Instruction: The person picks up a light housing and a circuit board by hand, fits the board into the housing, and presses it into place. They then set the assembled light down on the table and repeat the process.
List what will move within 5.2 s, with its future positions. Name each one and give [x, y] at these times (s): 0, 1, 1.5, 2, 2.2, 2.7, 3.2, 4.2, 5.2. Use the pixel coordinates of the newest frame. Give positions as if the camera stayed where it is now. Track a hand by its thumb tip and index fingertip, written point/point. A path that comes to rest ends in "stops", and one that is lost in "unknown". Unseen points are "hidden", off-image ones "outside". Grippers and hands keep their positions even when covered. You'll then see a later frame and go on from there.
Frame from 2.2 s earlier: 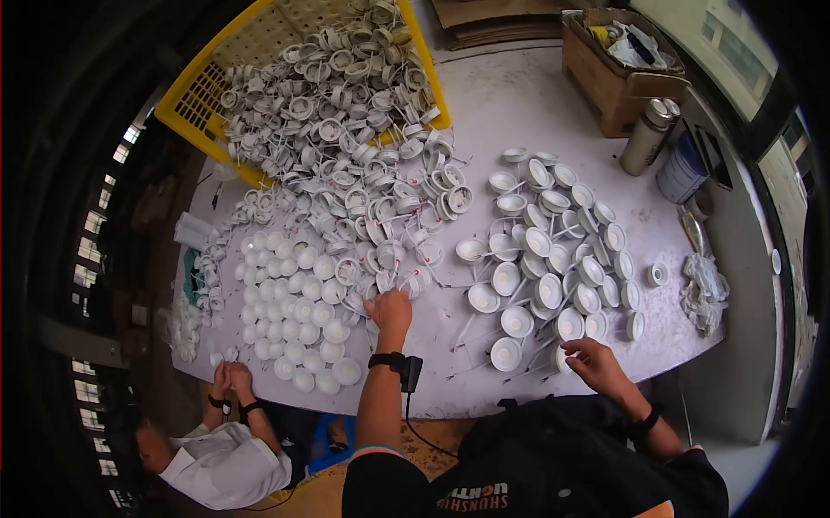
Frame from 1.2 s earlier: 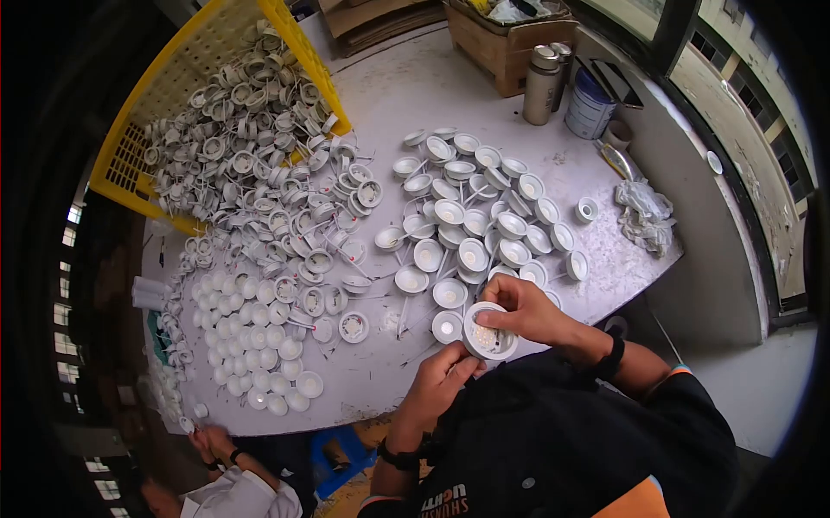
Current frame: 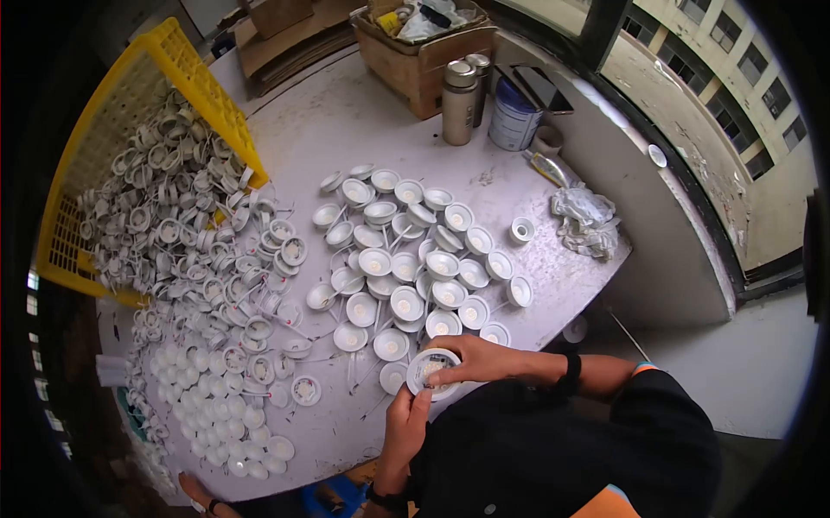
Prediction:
white round light housing with wire: [434, 373] [418, 360] [419, 374] [424, 384] [422, 386] [423, 382] [371, 334] [372, 313] [372, 313]
white round light housing with wire: [296, 347] [296, 347] [296, 347] [296, 347] [296, 347] [296, 347] [296, 347] [294, 349] [400, 398]
white reflector cup: hidden [509, 245] [417, 374] [426, 380] [424, 382] [425, 379] [373, 332] [372, 312] [372, 312]
left hand: [424, 390]/[429, 384] [411, 378]/[416, 372] [417, 393]/[417, 386] [417, 396]/[419, 385] [411, 393]/[411, 386] [419, 388]/[414, 385] [367, 340]/[362, 342] [288, 349]/[281, 352] [408, 425]/[391, 403]
right hand: [432, 380]/[425, 363] [502, 259]/[505, 227] [439, 396]/[410, 351] [432, 379]/[417, 357] [430, 383]/[415, 355] [428, 374]/[415, 352] [433, 346]/[424, 323] [439, 352]/[430, 341] [404, 398]/[405, 380]

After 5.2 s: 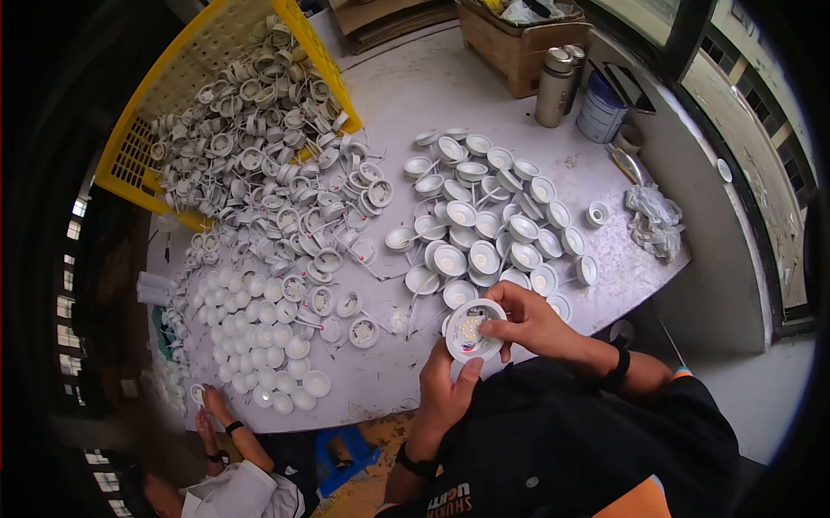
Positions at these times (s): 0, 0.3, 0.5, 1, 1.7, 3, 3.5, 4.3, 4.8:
white round light housing with wire: [475, 330] [494, 327] [499, 315] [485, 310] [488, 312] [500, 327] [414, 331] [434, 330] [439, 327]
white reflector cup: hidden hidden [607, 204] [602, 207] [606, 207] [500, 322] [408, 330] [431, 329] [435, 325]
left hand: [479, 357]/[465, 334] [486, 354]/[480, 336] [486, 344]/[483, 331] [467, 330]/[472, 330] [477, 334]/[480, 332] [486, 336]/[483, 328] [416, 333]/[420, 324] [433, 333]/[431, 324] [427, 339]/[431, 323]
right hand: [483, 327]/[485, 312] [482, 343]/[479, 325] [486, 333]/[487, 310] [594, 224]/[604, 202] [596, 220]/[609, 206] [506, 327]/[488, 301] [634, 510]/outside [676, 475]/[651, 498] [664, 447]/[621, 458]

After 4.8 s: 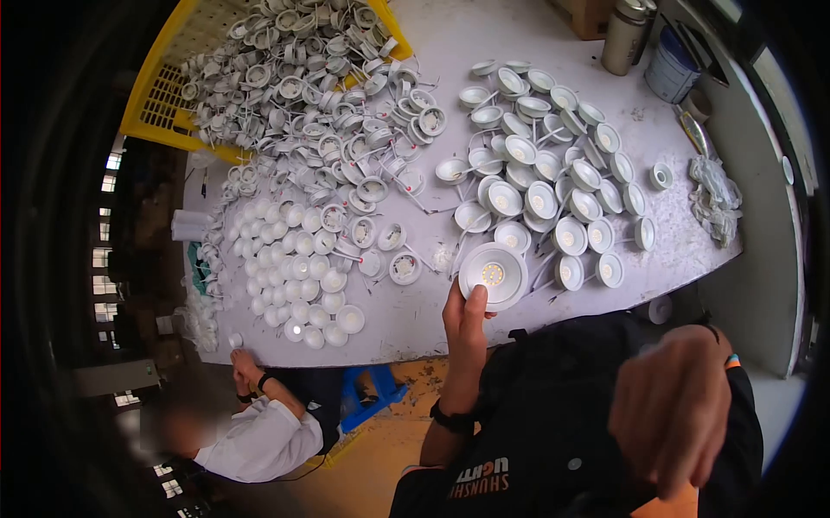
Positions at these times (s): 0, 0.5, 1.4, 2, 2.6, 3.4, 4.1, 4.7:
white round light housing with wire: [493, 276] [509, 281] [519, 283] [521, 280] [525, 266] [498, 272] [481, 275] [475, 250]
white reflector cup: [493, 275] [509, 280] [519, 282] [521, 279] [526, 264] [498, 271] [481, 274] [475, 250]
left hand: [475, 286]/[481, 268] [498, 291]/[499, 279] [509, 289]/[507, 275] [519, 290]/[510, 275] [518, 274]/[513, 276] [486, 282]/[483, 276] [473, 283]/[468, 277] [461, 266]/[450, 264]
right hand: [706, 471]/[665, 474] [520, 276]/[508, 252] [523, 271]/[507, 247] [530, 276]/[513, 252] [538, 260]/[527, 230] [522, 276]/[513, 250] [514, 274]/[512, 243] [541, 264]/[533, 254]

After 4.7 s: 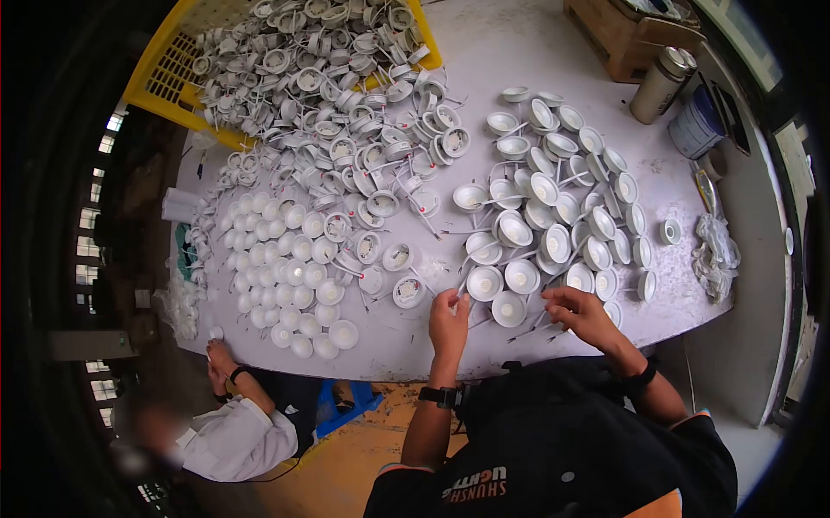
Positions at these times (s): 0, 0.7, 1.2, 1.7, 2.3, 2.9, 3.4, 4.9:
white round light housing with wire: [409, 291] [483, 358] [525, 341] [540, 325] [523, 306] [544, 310] [548, 336] [546, 345]
white reflector cup: hidden hidden [676, 233] [676, 233] [674, 232] [667, 254] [564, 346] [548, 345]
left hand: [467, 297]/[456, 293] [473, 348]/[469, 329] [520, 372]/[506, 349] [535, 349]/[535, 334] [520, 318]/[519, 313] [533, 325]/[536, 314] [523, 352]/[534, 337] [531, 336]/[527, 319]
right hand: [552, 309]/[545, 298] [502, 359]/[492, 336] [529, 351]/[524, 336] [539, 344]/[540, 312] [664, 243]/[679, 226] [641, 267]/[655, 232] [560, 369]/[565, 312] [555, 337]/[547, 309]

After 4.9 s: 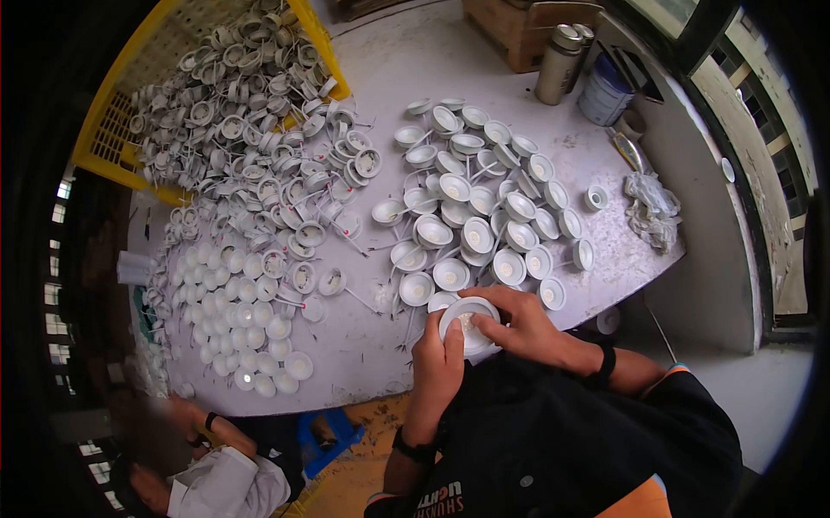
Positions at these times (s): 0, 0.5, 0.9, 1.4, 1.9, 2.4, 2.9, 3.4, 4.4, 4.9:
white round light housing with wire: [469, 326] [465, 321] [357, 300] [379, 269] stops
white round light housing with wire: [332, 282] [332, 282] [332, 282] [332, 282] [323, 291] [396, 360] [477, 341] [535, 294] [539, 256] [493, 278]
white reflector cup: [469, 325] [465, 319] [356, 298] [379, 268] stops
left hand: [456, 322]/[451, 308] [441, 318]/[450, 308] [350, 304]/[359, 300] [365, 275]/[365, 284] [322, 295]/[327, 296] [391, 366]/[385, 353] [471, 351]/[462, 337] [531, 307]/[518, 293] [539, 274]/[531, 274] [476, 298]/[493, 300]
right hand: [479, 318]/[465, 293] [470, 318]/[461, 290] [492, 303]/[483, 284] [488, 298]/[478, 285] [469, 307]/[458, 292] [397, 351]/[389, 338] [589, 194]/[586, 183] [594, 190]/[594, 173] [599, 213]/[601, 183] [598, 203]/[597, 181]

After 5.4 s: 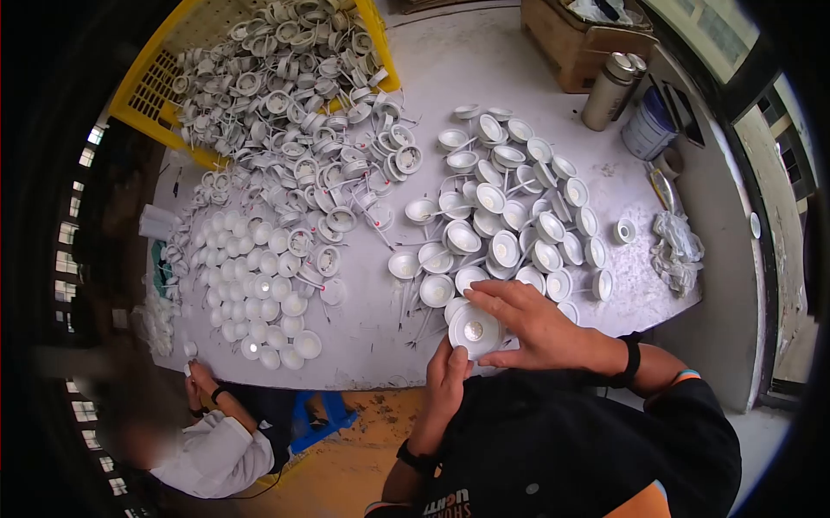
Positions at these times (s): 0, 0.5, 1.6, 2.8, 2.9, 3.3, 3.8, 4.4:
white round light housing with wire: [476, 330] [452, 350] [446, 347] [417, 275] [409, 274] [350, 269] [344, 259] [351, 260]
white reflector cup: [476, 329] [455, 346] [449, 343] [419, 275] [410, 274] [352, 270] [345, 258] [351, 260]
left hand: [454, 343]/[472, 335] [452, 349]/[452, 337] [451, 350]/[445, 340] [423, 305]/[412, 278] [413, 297]/[404, 277] [363, 280]/[362, 281] [372, 264]/[371, 269] [323, 281]/[318, 284]
right hand: [487, 352]/[474, 294] [469, 341]/[456, 312] [465, 337]/[452, 315] [459, 283]/[450, 262] [462, 286]/[452, 264] [407, 243]/[401, 228] [342, 231]/[338, 233] [433, 267]/[425, 264]

